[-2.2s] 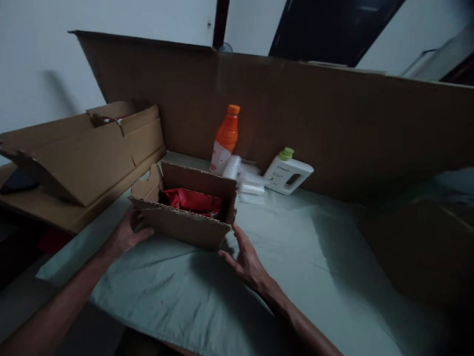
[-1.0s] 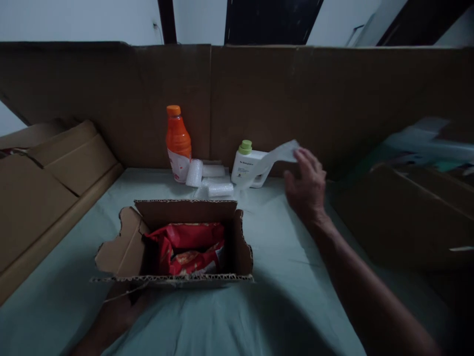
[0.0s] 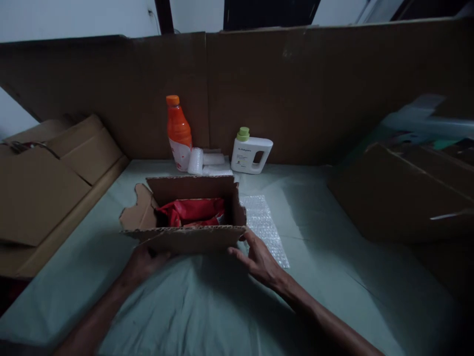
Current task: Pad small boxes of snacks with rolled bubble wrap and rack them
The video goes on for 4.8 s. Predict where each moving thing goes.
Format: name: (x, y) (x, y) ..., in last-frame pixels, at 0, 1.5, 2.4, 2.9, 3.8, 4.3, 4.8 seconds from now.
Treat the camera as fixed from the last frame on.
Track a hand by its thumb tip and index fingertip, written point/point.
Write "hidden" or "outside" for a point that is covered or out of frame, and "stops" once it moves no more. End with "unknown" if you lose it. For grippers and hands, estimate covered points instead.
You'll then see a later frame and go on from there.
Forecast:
small cardboard box with red snack bag: (189, 220) (210, 205) stops
clear bubble wrap strip: (264, 227) (248, 287) (240, 278) (243, 279) (243, 302) (261, 289) (242, 181)
left hand: (170, 248)/(167, 240) (231, 310)/(238, 285) (237, 317)/(246, 313) (234, 286)/(237, 277) (229, 297)/(238, 266) (222, 263)/(219, 235) (178, 227)/(189, 223)
right hand: (228, 247)/(227, 223) (294, 324)/(285, 310) (264, 315)/(246, 299) (267, 304)/(256, 288) (253, 296)/(252, 296) (272, 286)/(268, 283) (259, 179)/(258, 174)

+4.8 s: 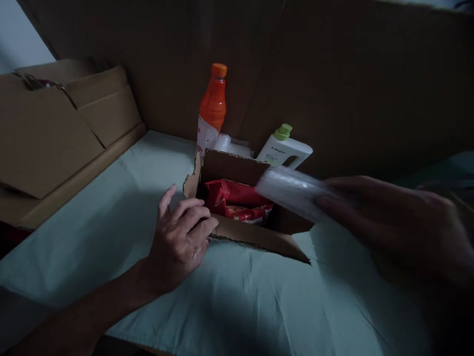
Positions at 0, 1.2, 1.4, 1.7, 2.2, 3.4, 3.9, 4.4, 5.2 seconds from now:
small cardboard box with red snack bag: (244, 208) (241, 197) (247, 201) (240, 194) (315, 263) (435, 326) stops
small cardboard box with white carton: (44, 138) (44, 138) (44, 138) (44, 138) (44, 138) (44, 138) (44, 138) (27, 138) (187, 216)
clear bubble wrap strip: (290, 192) (206, 194) (206, 194) (233, 212) (288, 249) hidden hidden hidden hidden
left hand: (203, 225)/(217, 224) (187, 223)/(188, 196) (187, 226)/(178, 193) (209, 222)/(201, 191) (255, 273)/(258, 248) outside (210, 283)/(216, 259) outside/(4, 131) (140, 249)/(117, 199)
right hand: (321, 197)/(316, 189) (269, 184)/(263, 182) (318, 239)/(314, 227) (260, 230)/(266, 215) (343, 340)/(347, 327) outside unknown

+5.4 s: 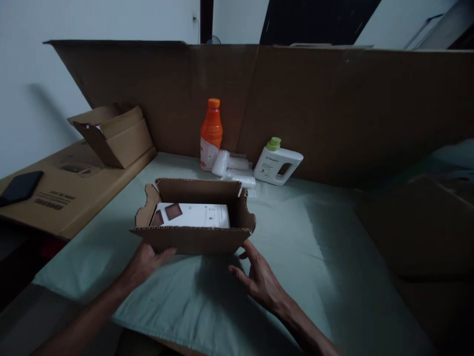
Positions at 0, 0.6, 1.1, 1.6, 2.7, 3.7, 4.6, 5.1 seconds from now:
small cardboard box with white carton: (196, 221) (194, 202) (193, 200) (215, 194) (235, 184) stops
clear bubble wrap strip: (242, 180) (256, 196) (272, 213) (284, 216) (338, 245) (234, 283) (251, 274) (251, 267)
left hand: (180, 241)/(175, 214) (181, 224)/(173, 216) (182, 223)/(172, 214) (194, 218)/(187, 215) (229, 253)/(220, 218) (220, 280)/(221, 269) (222, 283)/(226, 288) (216, 304)/(234, 288)
right hand: (233, 263)/(233, 232) (248, 187)/(244, 179) (303, 200)/(299, 200) (242, 215)/(241, 203) (345, 246)/(334, 237) (261, 247)/(258, 237) (265, 335)/(252, 285) (260, 289)/(269, 261)

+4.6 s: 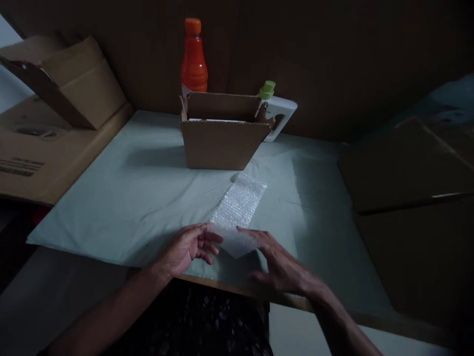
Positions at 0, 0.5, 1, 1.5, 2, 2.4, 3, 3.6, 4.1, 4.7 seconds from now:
clear bubble wrap strip: (237, 216) (238, 212) (242, 213) (239, 218) (236, 233) (235, 226) (229, 234) (267, 200) hidden hidden
left hand: (211, 225)/(216, 230) (207, 242)/(223, 230) (215, 236)/(225, 237) (223, 232)/(230, 222) (218, 237)/(225, 226) (216, 234)/(211, 212) (224, 233)/(220, 211) (196, 144)/(202, 140) (197, 142)/(204, 138) (198, 137)/(203, 134)
right hand: (248, 259)/(239, 226) (246, 230)/(255, 207) (240, 245)/(231, 239) (236, 259)/(234, 246) (242, 253)/(241, 241) (241, 240)/(237, 230) (240, 241)/(237, 237) (278, 198)/(274, 191) unknown

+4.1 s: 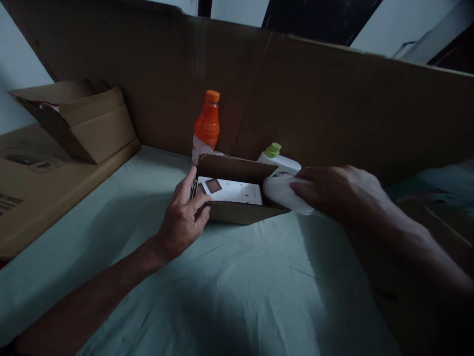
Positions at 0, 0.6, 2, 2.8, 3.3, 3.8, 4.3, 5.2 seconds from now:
small cardboard box with white carton: (237, 193) (237, 191) (313, 245) (420, 270) (439, 276) (378, 244) stops
clear bubble wrap strip: hidden hidden (415, 279) outside (447, 290) (439, 277) stops
left hand: (204, 204)/(212, 201) (205, 198)/(212, 196) (258, 268)/(249, 227) (334, 245)/(330, 214) unknown

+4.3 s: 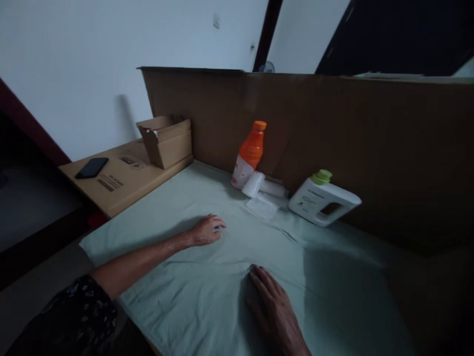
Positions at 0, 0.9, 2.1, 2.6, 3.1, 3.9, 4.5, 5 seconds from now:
small cardboard box with white printed snack bags: (168, 140) (168, 140) (221, 236) (219, 231) (219, 233) (263, 203) stops
clear bubble wrap strip: (253, 184) (253, 184) (253, 184) (311, 233) (319, 280) (319, 280) (250, 306) (240, 302)
left hand: (218, 230)/(225, 227) (162, 140)/(166, 139) (188, 254)/(185, 244) (186, 253)/(183, 245) (189, 252)/(183, 237) (228, 219)/(225, 202) (232, 269)/(227, 244) (210, 288)/(211, 264)
right hand: (251, 296)/(246, 275) (234, 269)/(232, 254) unknown

